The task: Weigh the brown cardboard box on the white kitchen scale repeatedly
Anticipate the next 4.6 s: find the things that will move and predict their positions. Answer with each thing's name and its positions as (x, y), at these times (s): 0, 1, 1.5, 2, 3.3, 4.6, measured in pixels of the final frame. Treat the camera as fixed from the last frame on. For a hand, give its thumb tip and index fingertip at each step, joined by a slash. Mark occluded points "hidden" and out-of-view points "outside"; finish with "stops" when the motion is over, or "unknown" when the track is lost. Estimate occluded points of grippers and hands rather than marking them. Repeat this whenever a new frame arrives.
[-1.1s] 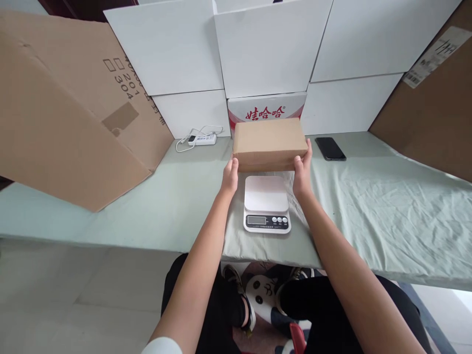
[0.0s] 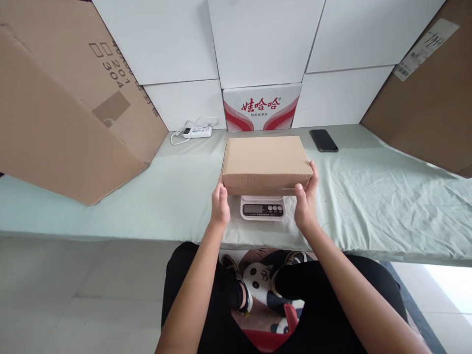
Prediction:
brown cardboard box: (266, 166) (268, 166) (267, 166) (272, 140) (264, 146) (267, 167)
left hand: (220, 186)/(232, 169) (218, 184)/(228, 167) (212, 183)/(221, 164) (223, 158)/(233, 143) (228, 147)/(239, 147) (218, 185)/(233, 170)
right hand: (295, 183)/(307, 160) (305, 180)/(316, 158) unknown

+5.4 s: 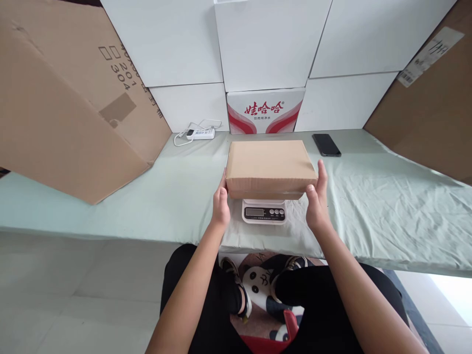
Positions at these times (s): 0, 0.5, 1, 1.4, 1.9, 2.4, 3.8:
brown cardboard box: (270, 170) (270, 170) (266, 139) (263, 148) (265, 150) (266, 148) (273, 172)
left hand: (220, 186)/(233, 171) (220, 188)/(234, 172) (217, 151)/(230, 143) (229, 152)/(235, 149) (225, 151)/(231, 148) unknown
right hand: (306, 185)/(317, 160) (307, 188)/(313, 163) (299, 153)/(307, 128) (289, 152)/(291, 140) (297, 153)/(302, 141) (290, 155)/(295, 140) (306, 188)/(317, 162)

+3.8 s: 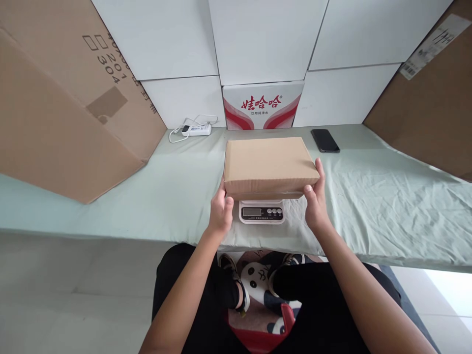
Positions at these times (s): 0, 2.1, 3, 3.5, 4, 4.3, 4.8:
brown cardboard box: (270, 169) (263, 145) stops
left hand: (230, 197)/(237, 177) (228, 147)/(234, 144) (231, 146)/(238, 145) stops
right hand: (303, 186)/(315, 158) (287, 147)/(293, 135) (286, 148)/(291, 135) (285, 148)/(290, 134) unknown

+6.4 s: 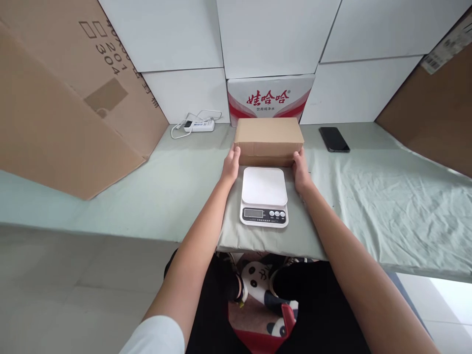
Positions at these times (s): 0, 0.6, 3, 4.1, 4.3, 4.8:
brown cardboard box: (268, 142) (267, 160) (284, 121) (271, 143) (274, 136) (276, 164)
left hand: (240, 146)/(242, 140) (224, 177)/(233, 161) (238, 146)/(242, 129) (241, 149)/(244, 146) (239, 148)/(239, 133) (230, 193)/(239, 172)
right hand: (293, 152)/(291, 141) (300, 183)/(300, 159) unknown

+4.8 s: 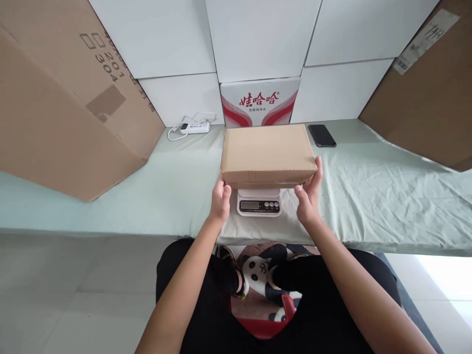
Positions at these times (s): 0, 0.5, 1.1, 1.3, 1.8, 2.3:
left hand: (226, 185)/(234, 167) (227, 189)/(235, 172) (220, 187)/(221, 164) (209, 185)/(210, 163) (215, 188)/(219, 165) (223, 189)/(233, 166)
right hand: (293, 188)/(315, 156) (293, 192)/(315, 162) (298, 188)/(317, 159) (312, 182)/(332, 157) (302, 187)/(314, 161) (298, 182)/(313, 157)

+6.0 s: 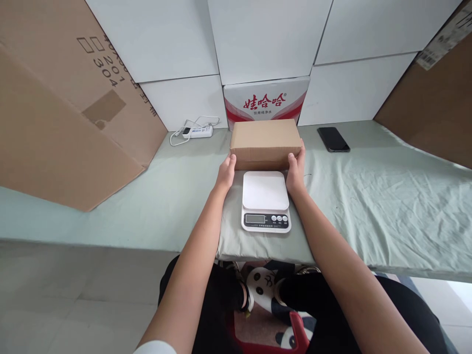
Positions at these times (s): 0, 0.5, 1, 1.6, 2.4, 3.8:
brown cardboard box: (265, 146) (271, 137) (277, 171) (271, 173) stops
left hand: (234, 151)/(241, 151) (235, 156)/(240, 147) (228, 194)/(240, 182) (221, 199)/(233, 184) (223, 199)/(234, 183) (208, 199)/(217, 174)
right hand: (289, 153)/(295, 138) (298, 156)/(309, 132) (316, 195)/(328, 162) (311, 202)/(318, 169) (312, 199)/(316, 169) (333, 192)/(343, 167)

